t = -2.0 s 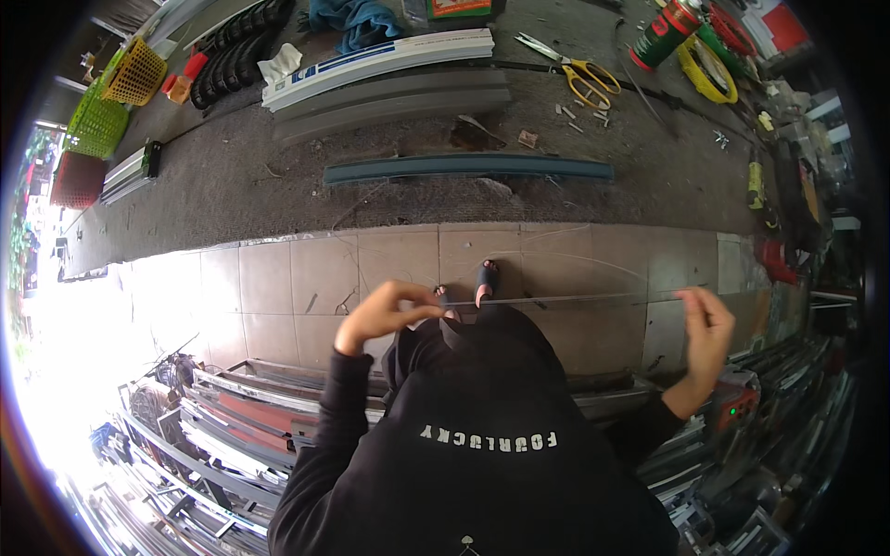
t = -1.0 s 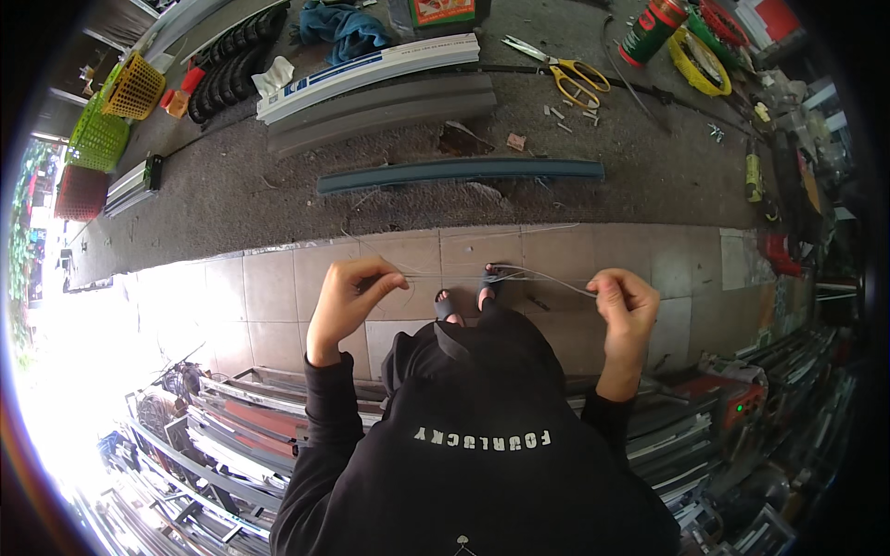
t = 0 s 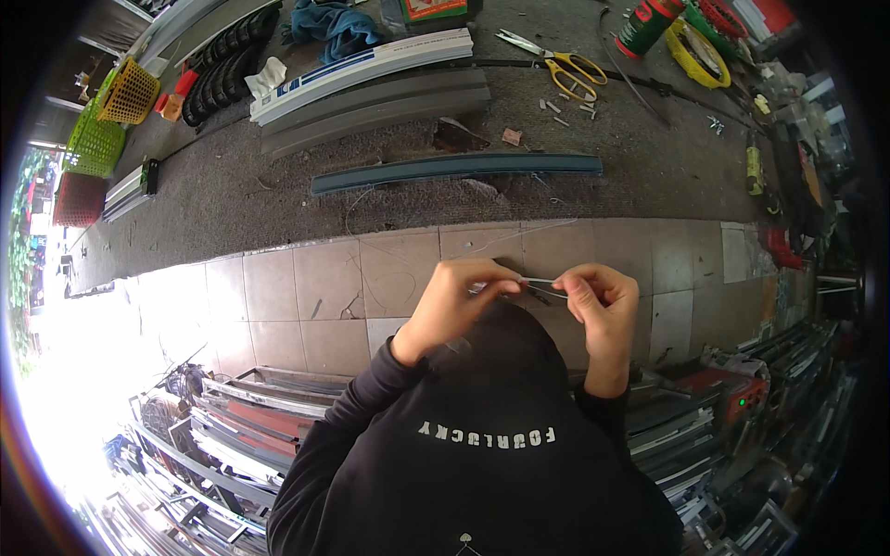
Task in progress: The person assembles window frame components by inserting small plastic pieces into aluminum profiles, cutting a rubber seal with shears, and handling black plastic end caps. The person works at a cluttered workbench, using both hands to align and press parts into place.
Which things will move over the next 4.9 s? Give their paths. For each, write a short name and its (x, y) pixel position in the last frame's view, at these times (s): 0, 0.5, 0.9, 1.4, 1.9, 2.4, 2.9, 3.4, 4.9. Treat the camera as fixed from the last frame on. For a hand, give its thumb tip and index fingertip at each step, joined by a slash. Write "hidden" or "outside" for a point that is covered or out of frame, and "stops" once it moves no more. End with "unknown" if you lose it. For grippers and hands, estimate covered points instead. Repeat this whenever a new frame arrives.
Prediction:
thin grey cord: (540, 284) (508, 278) (545, 271) (532, 265) (529, 257) (526, 257) (518, 262) (483, 269) hidden
left hand: (511, 287)/(517, 279) (355, 225)/(377, 253) (542, 293)/(533, 261) (519, 264)/(520, 258) (511, 260)/(510, 250) (494, 253)/(486, 249) (496, 252)/(485, 254) (459, 233)/(473, 247) (301, 195)/(290, 168)
right hand: (569, 276)/(559, 281) (613, 251)/(603, 258) (577, 274)/(566, 284) (551, 300)/(556, 284) (543, 263)/(545, 254) (568, 261)/(557, 258) (540, 261)/(535, 240) (495, 295)/(495, 272) (583, 254)/(583, 261)

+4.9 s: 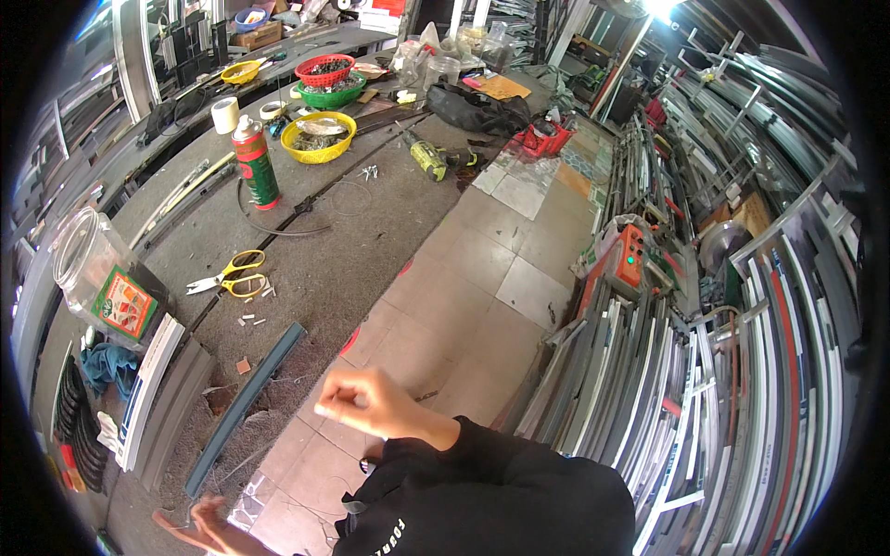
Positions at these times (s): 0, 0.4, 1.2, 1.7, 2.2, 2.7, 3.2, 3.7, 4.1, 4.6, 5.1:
thin grey cord: hidden hidden (363, 437) (308, 488) (301, 460) (246, 512) (262, 498) (346, 428) (308, 464) (290, 499) (309, 411)
left hand: (187, 504)/(169, 490) (265, 476)/(263, 455) (189, 555)/(182, 541) outside outside (183, 509)/(219, 523) (167, 555)/outside (190, 522)/(184, 528) (264, 501)/(279, 507) outside outside
right hand: (319, 409)/(329, 409) (343, 489)/(341, 480) (380, 392)/(383, 399) (441, 287)/(463, 321) (440, 232)/(462, 225) (296, 514)/(291, 507) (365, 399)/(376, 406) (376, 399)/(374, 405) (354, 421)/(361, 421) (363, 344)/(362, 350) (297, 376)/(296, 368)

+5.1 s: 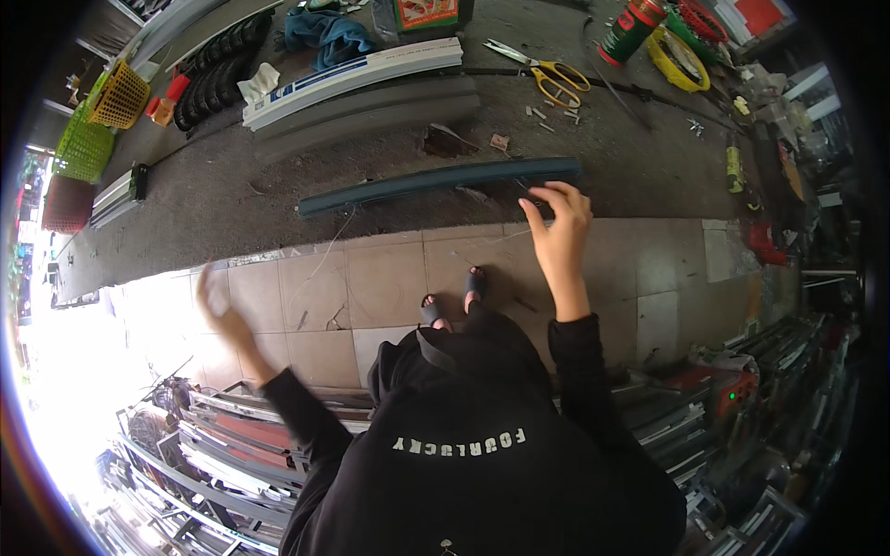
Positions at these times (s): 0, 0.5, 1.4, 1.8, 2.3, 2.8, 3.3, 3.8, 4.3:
thin grey cord: (508, 234) (514, 202) (521, 210) (520, 213) (531, 203) (549, 206) hidden hidden hidden
left hand: (220, 287)/(203, 275) (443, 182)/(438, 161) (515, 186)/(532, 173) (517, 180)/(522, 167) (519, 182)/(525, 168) (521, 184)/(525, 172) (365, 210)/(342, 211) (376, 219)/(376, 216) (389, 220)/(388, 216)
right hand: (531, 198)/(538, 192) (513, 225)/(513, 225) (546, 192)/(527, 198) (534, 186)/(523, 194) (583, 162)/(570, 174) (604, 219)/(603, 215) (492, 172)/(496, 159) (392, 203)/(382, 183) (390, 205)/(381, 185)

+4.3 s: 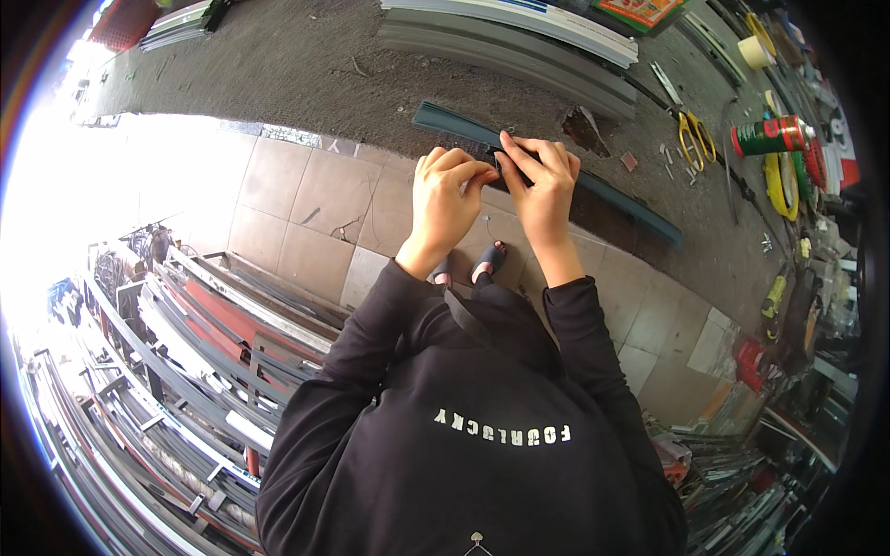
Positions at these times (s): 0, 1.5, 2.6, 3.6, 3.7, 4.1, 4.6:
blue-grey pleated strip: (553, 163) (570, 180) (557, 164) (581, 184) (585, 185) (602, 175) (620, 173)
yellow-handled shears: (687, 121) (687, 121) (687, 121) (676, 117) (675, 116) (746, 195) (718, 279)
left hand: (490, 172)/(492, 169) (617, 224)/(634, 195) (484, 154)/(471, 155) (643, 241)/(665, 230) (649, 239)/(670, 230) (649, 225)/(662, 213) (651, 216)/(649, 212)
right hand: (498, 157)/(502, 135) (626, 226)/(632, 232) (499, 160)/(503, 133) (677, 141)/(688, 127) (675, 140)/(686, 126) (737, 210)/(721, 226) (736, 277)/(699, 328)

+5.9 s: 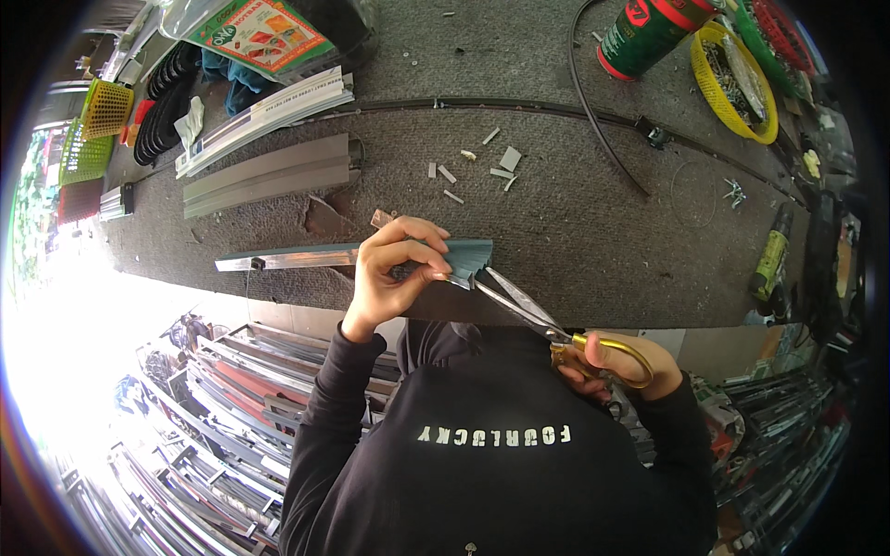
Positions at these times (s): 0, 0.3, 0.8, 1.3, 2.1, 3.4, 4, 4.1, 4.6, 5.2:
blue-grey pleated strip: (352, 257) (351, 258) (348, 261) (348, 260) (345, 258) (358, 246) (360, 250) (355, 244) (380, 238) (457, 260)
yellow-handled shears: (562, 336) (546, 340) (502, 328) (495, 333) (543, 316) (483, 301) (477, 311) (481, 315) (554, 389) (503, 450)
left hand: (449, 274)/(442, 268) (447, 292)/(450, 286) (455, 306)/(457, 294) (448, 307)/(459, 297) (451, 289)/(446, 261) (454, 255)/(456, 230) (452, 265)/(465, 243) (454, 257)/(463, 235) (282, 273)/(267, 239) (425, 347)/(425, 315)
right hand: (591, 333)/(586, 383) (566, 334)/(585, 378) (549, 319)/(576, 357) (540, 321)/(584, 353) (584, 344)/(614, 336) (436, 338)/(511, 320) (460, 310)/(491, 329) (465, 314)/(490, 330) (552, 360)/(530, 375) (489, 424)/(498, 437)

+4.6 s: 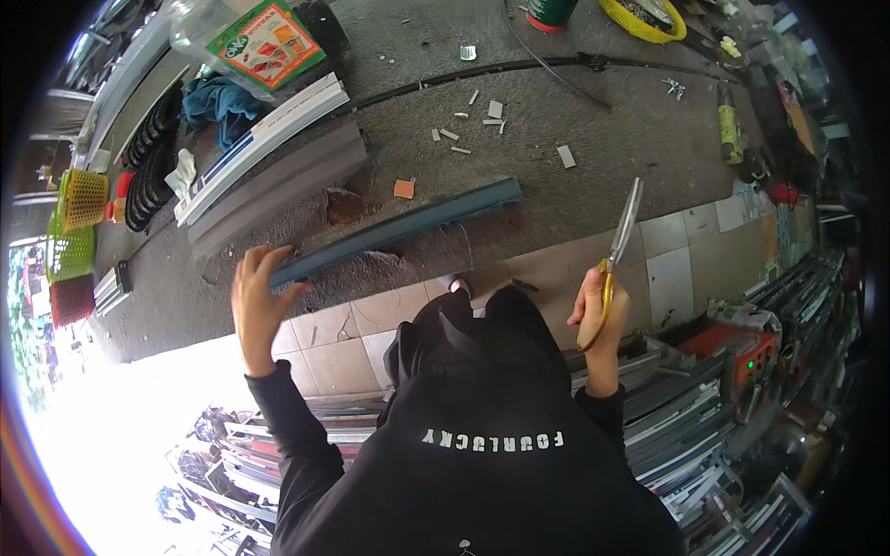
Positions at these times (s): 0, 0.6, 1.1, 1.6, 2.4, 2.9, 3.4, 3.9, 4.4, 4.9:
blue-grey pleated strip: (396, 227) (479, 204) (507, 244) (514, 251) (516, 252) (531, 245) (529, 245) (511, 244) (509, 240) (535, 247)
yellow-handled shears: (612, 264) (580, 347) (560, 426) (563, 433) (566, 433) (562, 398) (551, 406) (562, 400) stops
left hand: (308, 288)/(287, 255) (476, 300)/(463, 278) (527, 316)/(531, 299) (539, 317)/(539, 300) (540, 317)/(542, 308) (555, 328)/(549, 318) (546, 312)/(553, 305) (533, 301)/(554, 304) (529, 307)/(540, 310) (540, 317)/(555, 316)
right hand: (594, 266)/(579, 298) (561, 364)/(572, 381) (570, 454)/(560, 458) (563, 460)/(559, 463) (564, 460)/(559, 466) (555, 421)/(551, 435) (522, 436)/(540, 431) (617, 405)/(553, 449) (598, 410)/(546, 445) (615, 415)/(548, 450)

